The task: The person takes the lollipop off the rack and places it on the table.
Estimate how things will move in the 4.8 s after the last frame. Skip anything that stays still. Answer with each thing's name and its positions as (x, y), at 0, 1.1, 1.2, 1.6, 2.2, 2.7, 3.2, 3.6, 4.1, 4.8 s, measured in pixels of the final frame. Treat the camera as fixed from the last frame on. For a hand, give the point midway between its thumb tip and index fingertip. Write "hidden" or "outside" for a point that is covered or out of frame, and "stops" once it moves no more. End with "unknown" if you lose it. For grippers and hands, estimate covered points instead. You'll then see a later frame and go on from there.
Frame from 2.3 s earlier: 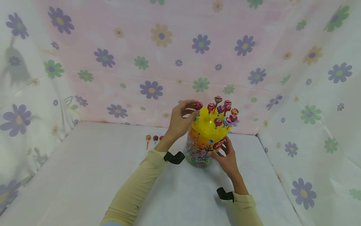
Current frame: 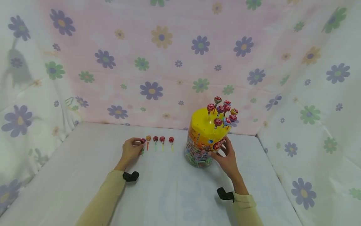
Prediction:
red lollipop with yellow stick: (210, 107) (210, 107) (210, 107) (210, 107) (210, 107) (210, 107) (210, 107) (211, 107) (210, 104) (192, 105)
left hand: (139, 142) (136, 140) (136, 140) (143, 142) (171, 140) (188, 120) (203, 111) (208, 108) (207, 106) (190, 107)

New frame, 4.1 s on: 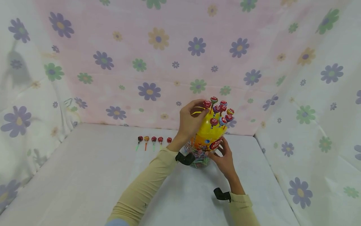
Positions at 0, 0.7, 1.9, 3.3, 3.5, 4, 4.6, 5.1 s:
red lollipop with yellow stick: (206, 104) (189, 105) (132, 140) stops
left hand: (203, 106) (186, 107) (130, 141) (130, 140) (129, 141) (131, 143) (158, 143) (185, 131)

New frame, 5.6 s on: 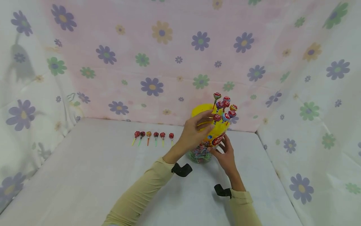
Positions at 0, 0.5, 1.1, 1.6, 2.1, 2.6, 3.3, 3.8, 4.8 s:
red lollipop with yellow stick: (217, 118) (218, 118) (212, 110) (185, 119) (176, 130) (168, 139) (167, 142) stops
left hand: (209, 119) (214, 119) (209, 111) (182, 120) (174, 131) (166, 139) (165, 143) stops

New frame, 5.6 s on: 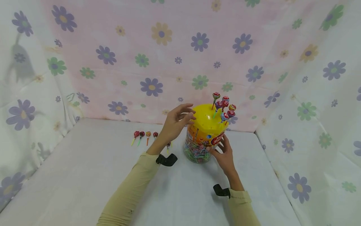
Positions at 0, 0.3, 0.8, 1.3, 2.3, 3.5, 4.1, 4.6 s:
green lollipop with red stick: (216, 95) (216, 95) (216, 95) (217, 96) (209, 91) (171, 126) (140, 141) (126, 137)
left hand: (189, 110) (200, 100) (210, 96) (212, 98) (207, 93) (169, 127) (137, 142) (123, 138)

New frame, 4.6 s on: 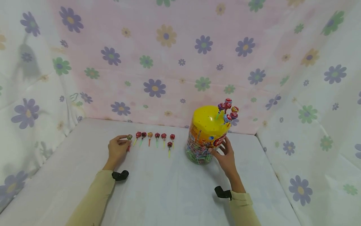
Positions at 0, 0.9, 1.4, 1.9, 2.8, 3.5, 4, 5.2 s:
purple lollipop with green stick: (221, 107) (221, 107) (221, 107) (221, 107) (221, 107) (221, 107) (221, 107) (172, 120)
left hand: (125, 138) (128, 134) (126, 134) (134, 130) (186, 127) (214, 109) (219, 108) (169, 122)

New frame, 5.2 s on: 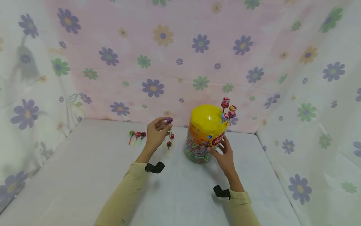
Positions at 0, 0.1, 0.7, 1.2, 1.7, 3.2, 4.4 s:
purple lollipop with green stick: (170, 120) (165, 126) (159, 143) stops
left hand: (167, 121) (163, 127) (156, 144) (155, 144) (154, 143) (212, 121) (223, 113)

